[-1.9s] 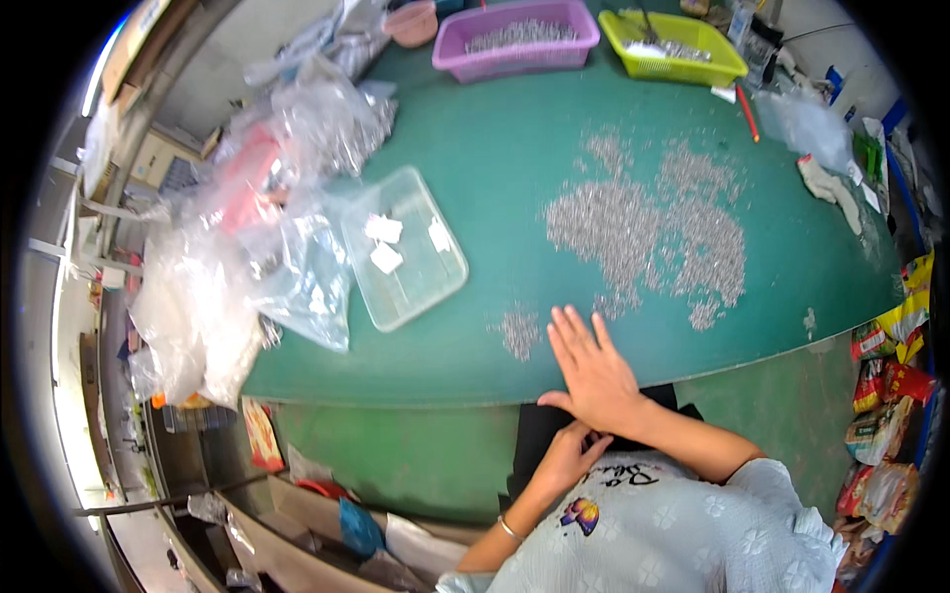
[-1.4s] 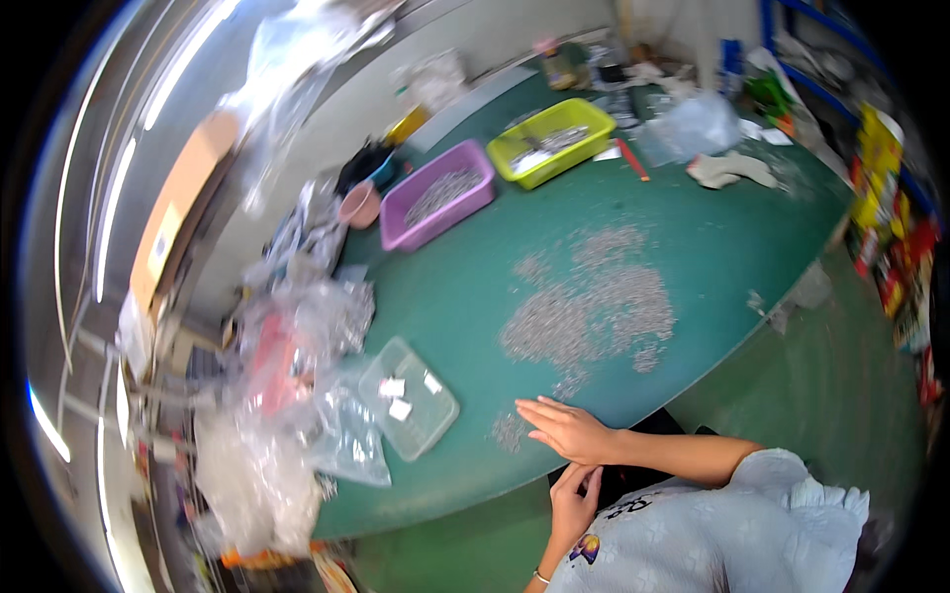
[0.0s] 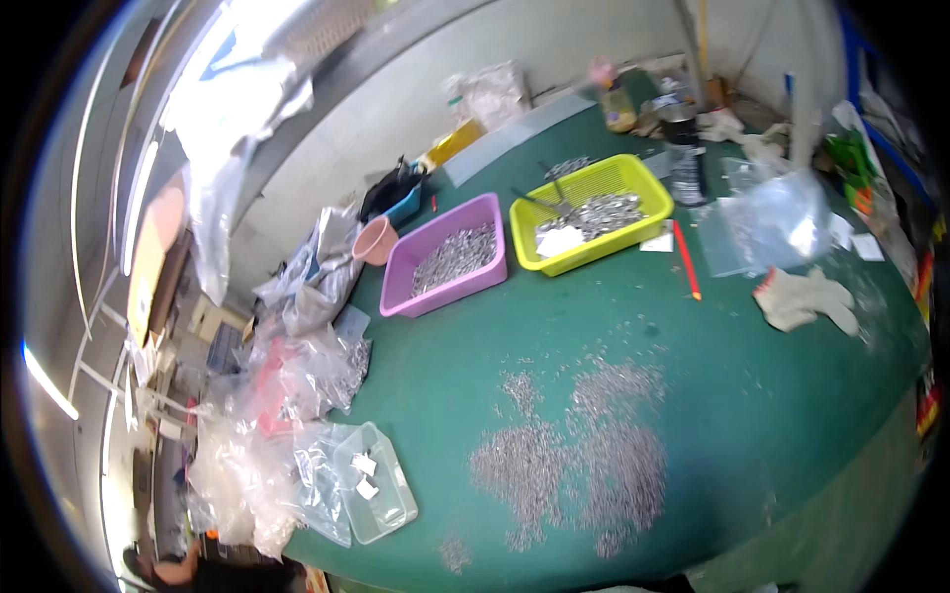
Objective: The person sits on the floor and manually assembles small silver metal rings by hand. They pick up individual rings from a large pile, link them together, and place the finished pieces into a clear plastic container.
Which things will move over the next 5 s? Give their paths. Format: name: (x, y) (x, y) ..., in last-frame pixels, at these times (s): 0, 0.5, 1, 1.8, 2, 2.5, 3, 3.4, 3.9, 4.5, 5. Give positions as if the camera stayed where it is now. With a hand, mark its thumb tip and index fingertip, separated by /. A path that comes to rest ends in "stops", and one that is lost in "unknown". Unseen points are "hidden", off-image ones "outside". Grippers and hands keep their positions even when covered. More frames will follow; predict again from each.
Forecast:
left hand: (531, 579)/(529, 573) outside (564, 546)/(572, 540) (580, 577)/(564, 572) (588, 589)/(587, 578) (554, 531)/(525, 507) (570, 506)/(562, 484) (535, 541)/(527, 523) (518, 552)/(505, 538) (536, 559)/(523, 533) (560, 539)/(552, 515)
right hand: (683, 545)/(683, 549) (704, 516)/(707, 517) (692, 524)/(692, 503) (643, 485)/(639, 457) (640, 504)/(634, 482) (634, 511)/(632, 500) (641, 501)/(643, 486) (629, 513)/(632, 495) (573, 552)/(556, 525) (613, 516)/(608, 504) (610, 526)/(606, 509)

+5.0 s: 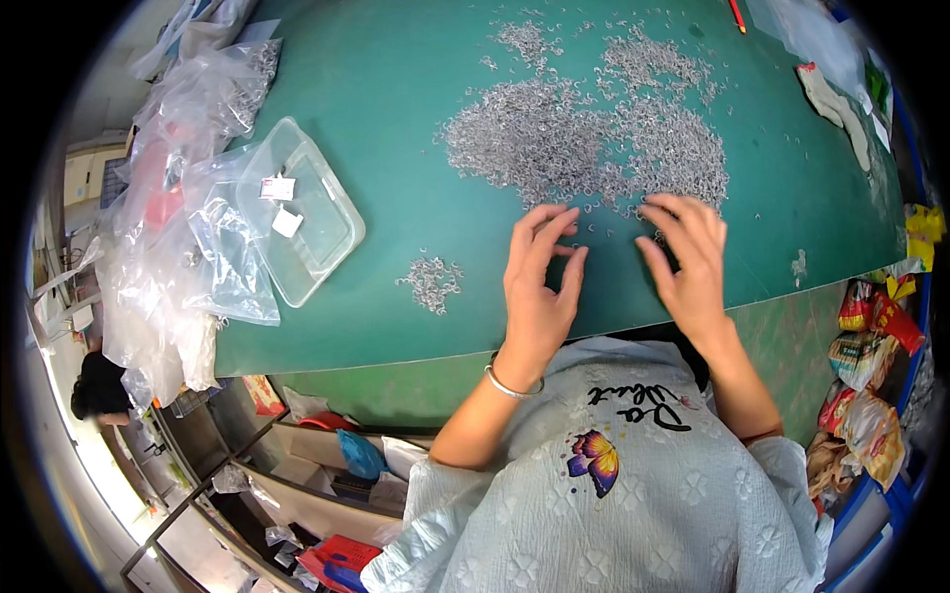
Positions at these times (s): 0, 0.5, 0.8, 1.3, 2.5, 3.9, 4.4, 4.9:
left hand: (584, 253)/(578, 214) (571, 259)/(566, 238) (574, 253)/(571, 244) (579, 268)/(576, 259) (565, 291)/(564, 279) (600, 294)/(617, 256) (606, 295)/(619, 261) (601, 291)/(610, 276)
right hand: (643, 241)/(645, 213) (612, 264)/(613, 254) (611, 253)/(614, 244) (614, 246)/(615, 236) (657, 247)/(657, 232) (662, 301)/(655, 265) (672, 300)/(677, 268) (674, 295)/(674, 273)

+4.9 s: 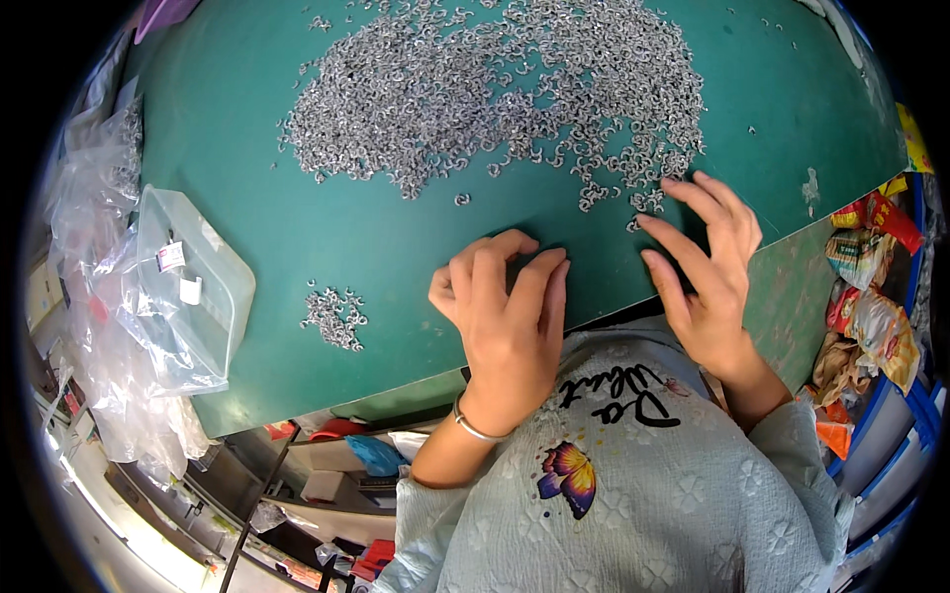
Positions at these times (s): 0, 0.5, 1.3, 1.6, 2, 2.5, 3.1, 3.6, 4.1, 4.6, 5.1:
small silver metal ring: hidden (555, 258) hidden hidden hidden (594, 264) (625, 255) (632, 255) (649, 293) (661, 312) (662, 319)
small silver metal ring: (632, 225) (626, 242) hidden hidden hidden (657, 235) (643, 251) (646, 252) (653, 295) (665, 313) (666, 319)
left hand: (550, 270)/(555, 253) (546, 275)/(541, 253) (521, 280)/(524, 256) (572, 251)/(571, 226) (571, 247)/(580, 240) (581, 286)/(593, 272) (616, 278)/(614, 245) (615, 269)/(621, 247) (636, 311)/(637, 288) (647, 333)/(651, 298) (652, 337)/(644, 295)
right hand: (650, 255)/(645, 226) (637, 254)/(639, 233) (628, 255)/(625, 239) (608, 256)/(607, 248) (625, 265)/(629, 248) (657, 244)/(667, 228) (657, 274)/(655, 255) (669, 251)/(670, 235) (649, 313)/(657, 288) (655, 314)/(664, 304) (652, 323)/(657, 308)

